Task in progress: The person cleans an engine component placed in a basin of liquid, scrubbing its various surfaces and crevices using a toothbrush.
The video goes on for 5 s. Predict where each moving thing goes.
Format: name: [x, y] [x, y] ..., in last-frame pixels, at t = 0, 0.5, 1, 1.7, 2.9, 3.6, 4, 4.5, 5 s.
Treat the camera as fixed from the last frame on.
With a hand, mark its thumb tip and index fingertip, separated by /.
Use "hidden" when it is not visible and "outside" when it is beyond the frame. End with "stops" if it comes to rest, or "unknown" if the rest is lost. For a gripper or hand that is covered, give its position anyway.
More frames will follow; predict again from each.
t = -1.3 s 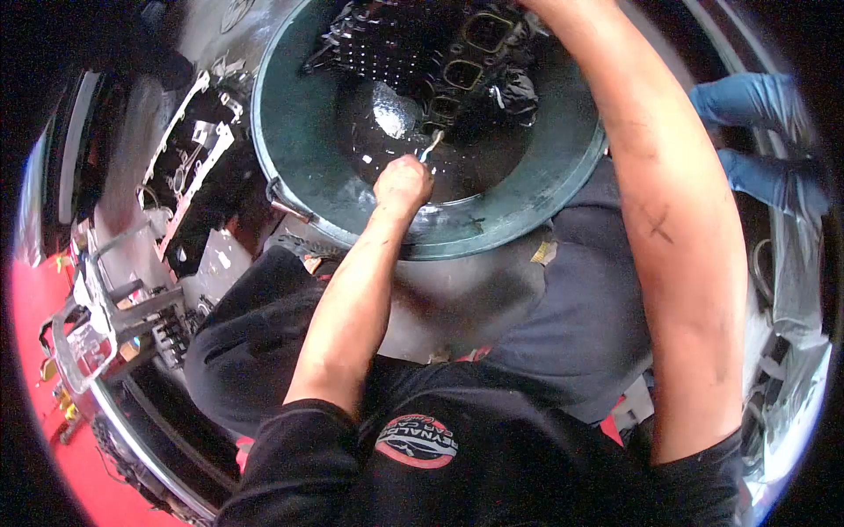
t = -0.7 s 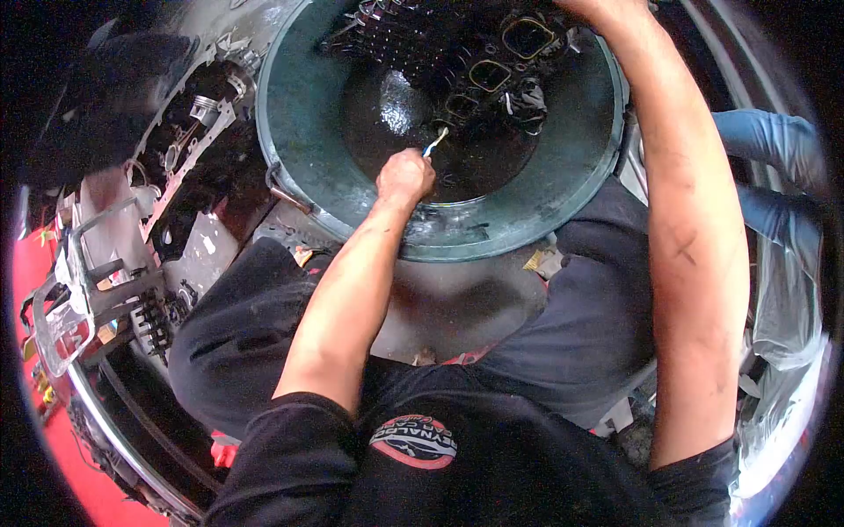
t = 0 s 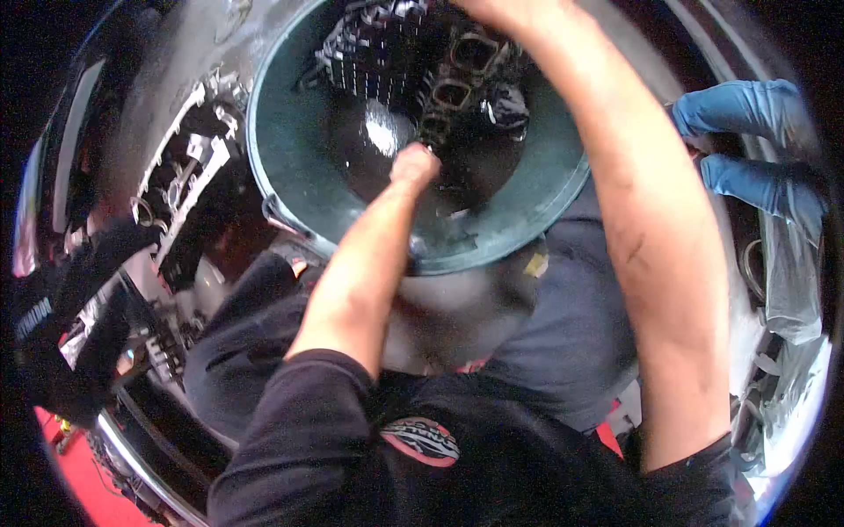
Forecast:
blue and white toothbrush: [427, 148] [369, 172] [419, 151] [428, 135] [372, 178] [431, 147] [431, 154] [445, 129] [437, 137]
black plastic intake manifold: [419, 66] [432, 58] [444, 58] [443, 50] [440, 60] [439, 60] [439, 52] [424, 53] [427, 58]
left hand: [425, 163]/[419, 162] [363, 182]/[359, 185] [418, 176]/[404, 180] [426, 148]/[412, 153] [366, 185]/[361, 187] [427, 166]/[415, 169] [429, 167]/[417, 174] [453, 141]/[441, 148] [437, 158]/[425, 165]

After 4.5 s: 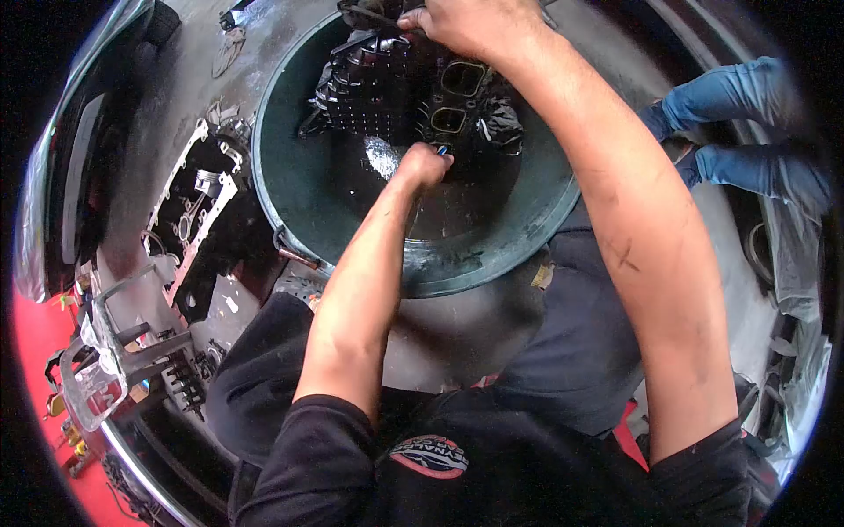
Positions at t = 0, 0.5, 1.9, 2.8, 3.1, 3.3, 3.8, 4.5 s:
blue and white toothbrush: [443, 152] [435, 161] [408, 187] [424, 166] [427, 160] [419, 175] [414, 188] [425, 165]
black plastic intake manifold: [414, 84] [417, 89] [425, 89] [437, 86] [431, 93] [432, 90] [415, 92] [413, 91]
left hand: [451, 163]/[441, 170] [437, 181]/[426, 189] [397, 211]/[392, 209] [419, 186]/[413, 184] [423, 181]/[417, 180] [407, 205]/[401, 201] [406, 207]/[398, 212] [422, 188]/[412, 196]

